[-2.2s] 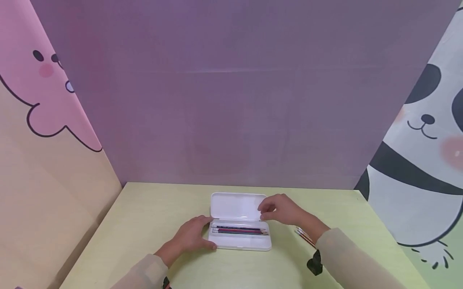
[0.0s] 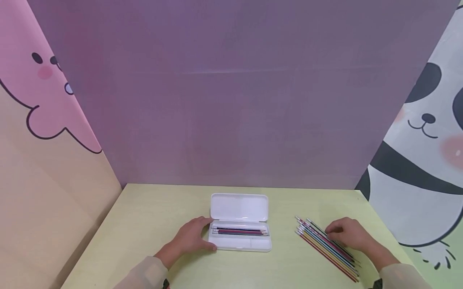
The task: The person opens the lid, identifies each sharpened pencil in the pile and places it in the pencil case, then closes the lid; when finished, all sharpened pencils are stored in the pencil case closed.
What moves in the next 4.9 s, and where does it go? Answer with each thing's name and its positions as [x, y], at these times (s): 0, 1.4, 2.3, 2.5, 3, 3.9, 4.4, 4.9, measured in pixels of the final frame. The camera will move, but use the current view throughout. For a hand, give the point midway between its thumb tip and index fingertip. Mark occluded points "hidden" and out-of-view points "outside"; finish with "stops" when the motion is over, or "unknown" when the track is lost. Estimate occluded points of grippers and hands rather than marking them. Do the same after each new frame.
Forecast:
black patterned pencil: [333, 241] [270, 214] [239, 226] stops
right hand: [332, 231] [274, 211] [243, 223] [242, 226] [244, 228] [256, 219] [288, 214] [319, 223]

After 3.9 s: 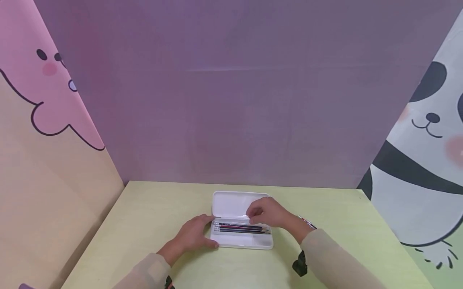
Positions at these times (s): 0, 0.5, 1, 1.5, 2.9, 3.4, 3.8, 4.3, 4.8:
black and white patterned pencil: hidden hidden [333, 243] [333, 243] [333, 235] [310, 217] [273, 214] [243, 221] [241, 228]
right hand: [257, 217] [289, 212] [321, 222] [333, 232] [333, 227] [311, 212] [279, 211] [250, 218] [246, 226]

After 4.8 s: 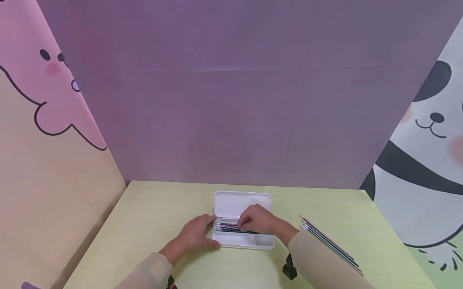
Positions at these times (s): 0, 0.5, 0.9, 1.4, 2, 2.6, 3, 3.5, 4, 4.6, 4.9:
right hand: [248, 226] [249, 227] [250, 226] [269, 218] [314, 220] [331, 231] [328, 235] stops

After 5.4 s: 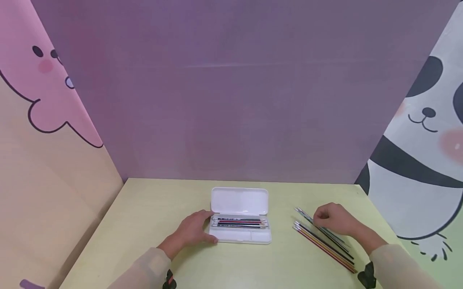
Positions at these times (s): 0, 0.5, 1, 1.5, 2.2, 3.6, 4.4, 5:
white pencil case lid: [239, 201] [239, 201] [239, 201] [239, 201] [239, 201] [239, 201] [241, 206] [239, 216]
teal green pencil: [322, 230] [281, 211] [242, 216] [240, 221] [240, 221] [239, 221] [239, 221] hidden
right hand: [319, 219] [282, 207] [248, 213] [242, 220] [243, 220] [274, 198] [276, 203] [277, 217]

